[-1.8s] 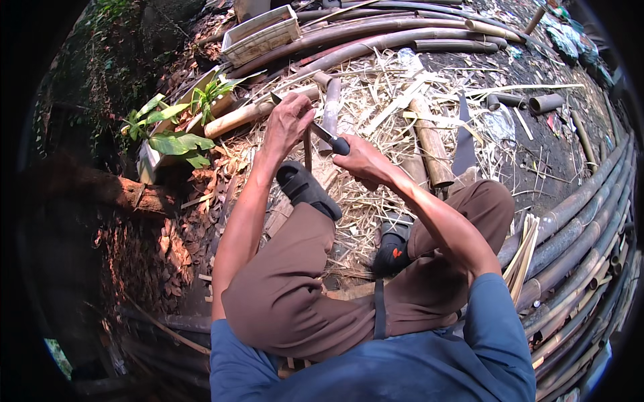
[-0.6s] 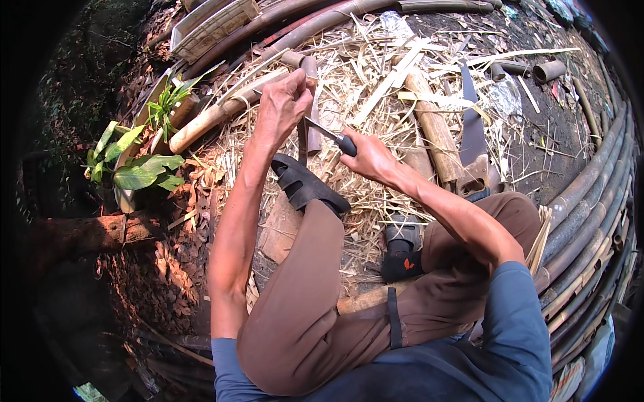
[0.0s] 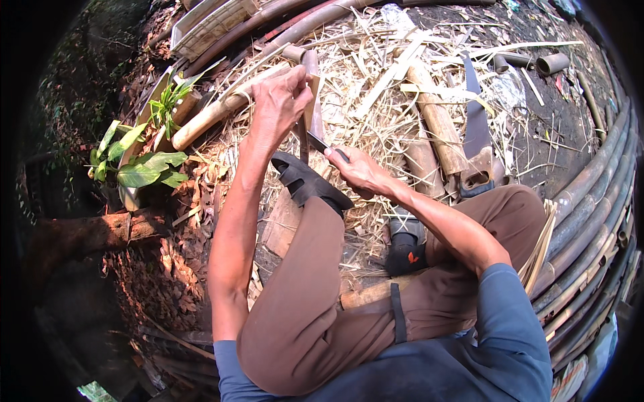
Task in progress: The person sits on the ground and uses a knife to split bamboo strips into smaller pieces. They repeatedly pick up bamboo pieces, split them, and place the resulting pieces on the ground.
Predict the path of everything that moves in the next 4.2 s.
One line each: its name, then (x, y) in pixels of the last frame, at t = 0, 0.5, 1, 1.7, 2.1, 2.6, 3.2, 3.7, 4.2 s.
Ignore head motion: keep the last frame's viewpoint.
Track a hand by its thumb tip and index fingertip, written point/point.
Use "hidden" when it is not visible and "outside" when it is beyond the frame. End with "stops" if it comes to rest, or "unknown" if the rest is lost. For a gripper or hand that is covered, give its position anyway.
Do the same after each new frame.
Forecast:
machete knife with black handle: (316, 143) (318, 145) (317, 154) (318, 152) (311, 120) (311, 148) (313, 148) (309, 127) (312, 154)
bamboo strip with dark skin: (303, 127) (302, 126) (302, 140) (304, 141) (295, 133) stops
left hand: (309, 88)/(298, 89) (300, 92)/(290, 98) (301, 99)/(298, 100) (305, 104)/(301, 101) (294, 98)/(287, 97) (299, 100)/(299, 92) (297, 100)/(289, 99) (296, 97)/(298, 83) (294, 104)/(296, 95)
right hand: (328, 153)/(338, 169) (329, 159)/(334, 167) (327, 165)/(341, 179) (327, 161)/(340, 173) (329, 133)/(333, 150) (327, 157)/(340, 171) (324, 155)/(333, 168) (325, 143)/(333, 159) (324, 165)/(333, 175)

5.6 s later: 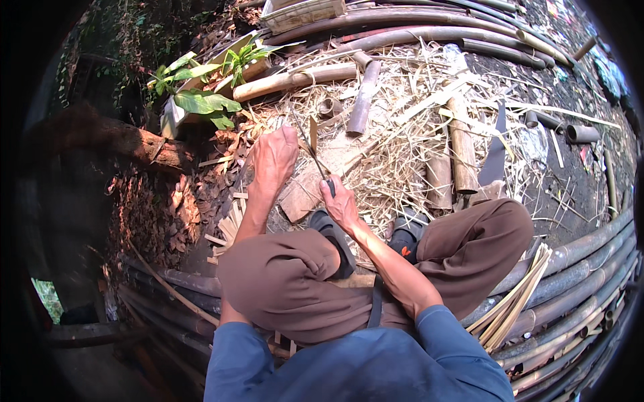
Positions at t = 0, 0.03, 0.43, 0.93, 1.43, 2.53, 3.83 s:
machete knife with black handle: (317, 163) (316, 162) (317, 162) (314, 153) (313, 155) (316, 154) (352, 136)
bamboo strip with dark skin: (305, 146) (304, 145) (300, 147) (299, 153) (304, 157) (306, 153) (348, 114)
left hand: (292, 128)/(283, 142) (289, 129)/(283, 144) (293, 122)/(295, 148) (283, 135)/(292, 150) (286, 146)/(294, 163) (289, 135)/(297, 157) (355, 72)/(358, 87)
right hand: (321, 181)/(327, 184) (321, 181)/(327, 185) (324, 183)/(330, 186) (327, 184)/(334, 195) (329, 182)/(336, 197) (332, 183)/(338, 193) (366, 156)/(374, 163)

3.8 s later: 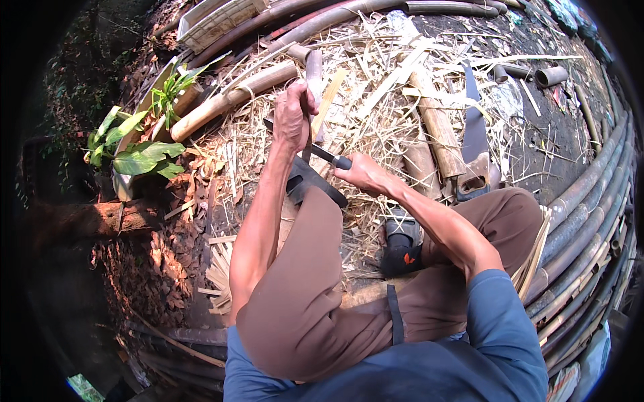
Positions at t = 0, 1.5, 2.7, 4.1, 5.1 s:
machete knife with black handle: (316, 152) (315, 179) (315, 184) (336, 207) (336, 212)
bamboo strip with dark skin: (307, 136) (299, 168) (282, 136) (203, 185) (239, 257)
pale bamboo strip: hidden hidden (287, 119) (205, 184) (233, 250)
left hand: (302, 81)/(310, 98) (252, 141)/(270, 157) (294, 116)/(296, 117) (143, 186)/(147, 178) (213, 291)/(214, 286)
right hand: (338, 172)/(349, 175) (338, 198)/(347, 194) (340, 205)/(342, 198) (352, 240)/(359, 238) (355, 240)/(364, 240)

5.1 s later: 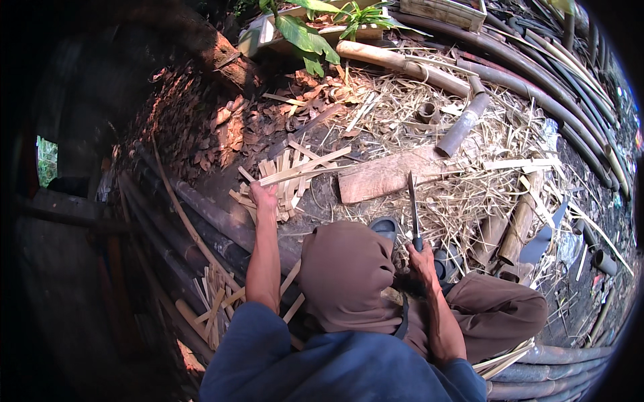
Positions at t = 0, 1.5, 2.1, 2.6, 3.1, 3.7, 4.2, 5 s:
machete knife with black handle: (415, 211) (384, 185) (395, 185) (417, 187) (440, 190) (421, 187) (409, 192) (409, 192)
bamboo strip with dark skin: (304, 175) (359, 165) (360, 166) (361, 163) (352, 154) (334, 158) (318, 174) (361, 187)
pale bamboo strip: (305, 166) (362, 164) (363, 164) (362, 162) (354, 151) (354, 171) (406, 171) (350, 158)
left hand: (258, 180)/(261, 177) (332, 162)/(323, 148) (336, 161)/(321, 145) (333, 158)/(322, 141) (323, 148)/(315, 132) (338, 157)/(338, 138) (300, 191)/(294, 185) (341, 194)/(338, 184)
right hand: (409, 243)/(413, 248) (380, 222)/(391, 223) (395, 217)/(404, 223) (410, 214)/(416, 222) (430, 208)/(439, 209) (412, 209)/(422, 221) (436, 221)/(435, 235) (414, 186)/(425, 187)

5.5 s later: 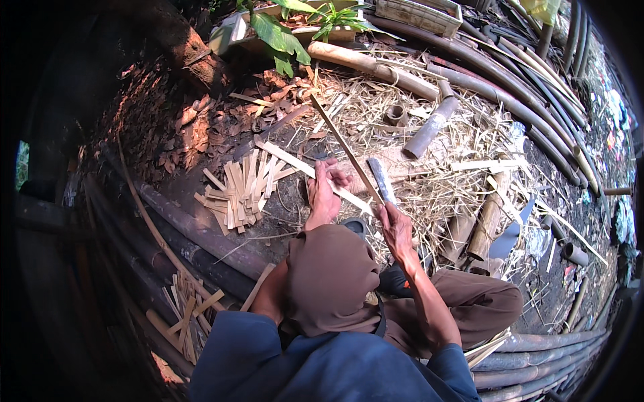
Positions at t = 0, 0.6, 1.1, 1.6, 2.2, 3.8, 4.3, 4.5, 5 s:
machete knife with black handle: (383, 188) (383, 188) (383, 188) (383, 188) (383, 188) hidden (385, 199) (387, 198) (404, 207)
bamboo strip with dark skin: (314, 175) (313, 176) (311, 173) (323, 174) (322, 180) (195, 327) (197, 325) (228, 301) (385, 169)
pale bamboo strip: (347, 149) (315, 172) (312, 170) (324, 171) (322, 180) (192, 319) hidden hidden hidden
left hand: (314, 161)/(329, 161) (284, 155)/(314, 153) (294, 152)/(314, 151) (293, 152)/(313, 149) (284, 132)/(303, 131) (196, 334)/(196, 339) (203, 337)/(198, 344) (174, 316)/(178, 320) (390, 165)/(390, 161)
right hand: (382, 208)/(383, 206) (371, 220)/(370, 201) (369, 220)/(368, 202) (369, 223)/(376, 227) (368, 230)/(368, 246) (418, 235)/(430, 233) (399, 232)/(415, 222) (393, 237)/(406, 226) (371, 243)/(379, 236)

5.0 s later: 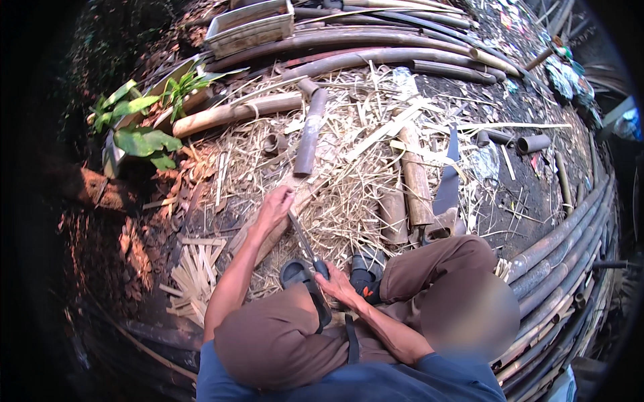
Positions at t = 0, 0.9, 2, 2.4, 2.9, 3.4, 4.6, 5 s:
machete knife with black handle: (305, 241) (319, 224) (240, 247) (277, 237) (268, 247) (270, 239) (218, 264) (231, 245)
bamboo strip with dark skin: (287, 203) (300, 115) (236, 237) (236, 233) (235, 235) (242, 239) (224, 240) (236, 235)
left hand: (288, 197)/(287, 192) (253, 106)/(247, 97) (200, 238)/(204, 234) (193, 237)/(198, 237) (194, 245)/(191, 238) (203, 256)/(200, 249) (216, 250)/(232, 246) (245, 267)/(246, 259)
right hand: (316, 274)/(322, 262) (321, 250)/(325, 250) (272, 271)/(278, 265) (290, 260)/(297, 256) (285, 264)/(290, 261) (282, 263)/(289, 260) (285, 252)/(283, 242) (297, 238)/(302, 236)

